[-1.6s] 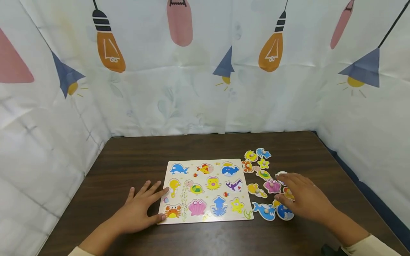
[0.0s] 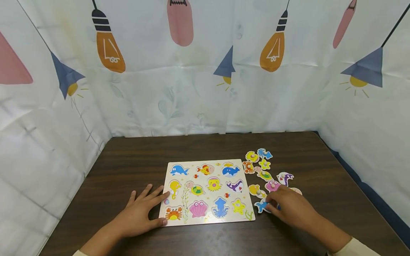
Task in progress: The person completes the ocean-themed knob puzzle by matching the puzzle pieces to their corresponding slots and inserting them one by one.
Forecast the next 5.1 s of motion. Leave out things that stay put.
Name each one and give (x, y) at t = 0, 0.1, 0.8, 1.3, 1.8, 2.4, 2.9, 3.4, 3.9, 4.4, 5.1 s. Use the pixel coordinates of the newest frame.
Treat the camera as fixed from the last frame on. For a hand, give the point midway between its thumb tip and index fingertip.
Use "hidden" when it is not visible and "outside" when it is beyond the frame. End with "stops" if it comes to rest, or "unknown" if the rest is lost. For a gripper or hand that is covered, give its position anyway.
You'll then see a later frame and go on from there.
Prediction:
light blue dolphin puzzle piece: (265, 206) (265, 205) (263, 190) (256, 181) (248, 174) (238, 170) (229, 168) (223, 165) (216, 165) (207, 164) (198, 166)
right hand: (262, 210) (263, 207) (262, 195) (254, 187) (244, 179) (234, 174) (225, 172) (217, 169) (211, 169) (202, 168) (192, 169)

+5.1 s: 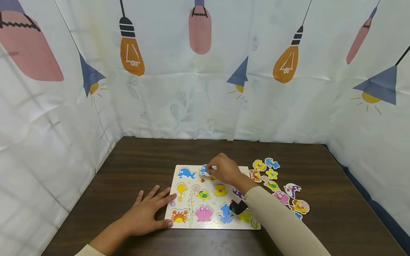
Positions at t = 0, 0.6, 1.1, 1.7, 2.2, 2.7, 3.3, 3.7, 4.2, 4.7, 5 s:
light blue dolphin puzzle piece: (206, 170) (199, 169) (193, 170) (186, 172) stops
right hand: (200, 172) (192, 171) (187, 172) (182, 174) (179, 173) (177, 174) (181, 175) (191, 176) (204, 179) (216, 179) (224, 179)

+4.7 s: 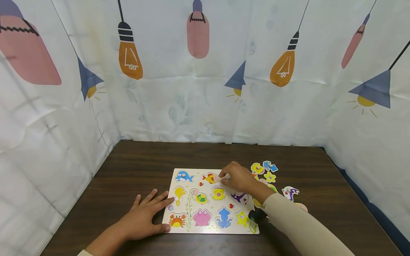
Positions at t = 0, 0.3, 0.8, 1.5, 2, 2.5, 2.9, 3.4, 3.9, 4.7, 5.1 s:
orange and yellow fish puzzle piece: (301, 208) (301, 208) (301, 208) (301, 208) (301, 208) (301, 208) (301, 208) (297, 209) (296, 208) (285, 194) (273, 188)
right hand: (214, 182) (223, 182) (240, 183) (263, 188) (279, 194) (290, 203) (294, 213) (295, 216) (295, 214) (280, 199) (268, 193)

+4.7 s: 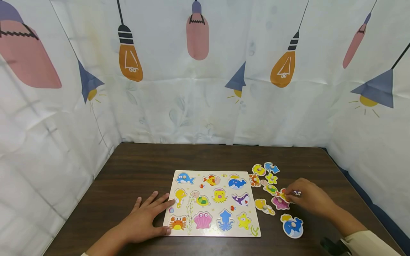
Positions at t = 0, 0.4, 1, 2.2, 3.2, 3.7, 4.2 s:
orange and yellow fish puzzle piece: (287, 196) (274, 190) (261, 183) (239, 179) (225, 179) (219, 180) (212, 181)
right hand: (282, 200) (269, 195) (256, 188) (233, 182) (218, 182) (212, 182) (207, 182)

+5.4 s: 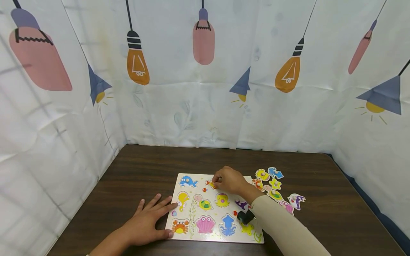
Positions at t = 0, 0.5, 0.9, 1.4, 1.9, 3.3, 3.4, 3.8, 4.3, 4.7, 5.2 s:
right hand: (206, 187) (212, 187) (220, 187) (232, 187) (245, 189) (282, 204) (285, 206) (288, 217) (291, 227) (292, 237) (292, 236)

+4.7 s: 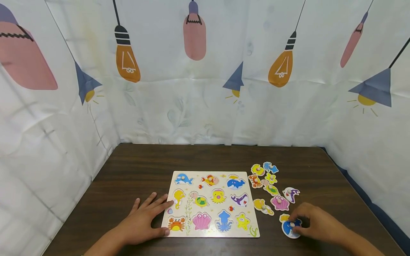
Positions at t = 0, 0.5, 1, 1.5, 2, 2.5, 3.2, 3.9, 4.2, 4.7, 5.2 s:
round blue whale puzzle piece: (291, 226) (290, 225) (281, 209) (271, 201) (263, 192) (255, 188) (246, 185) (238, 183) (235, 183) stops
right hand: (287, 230) (287, 229) (279, 213) (269, 203) (260, 196) (251, 192) (242, 189) (234, 186) (231, 186) stops

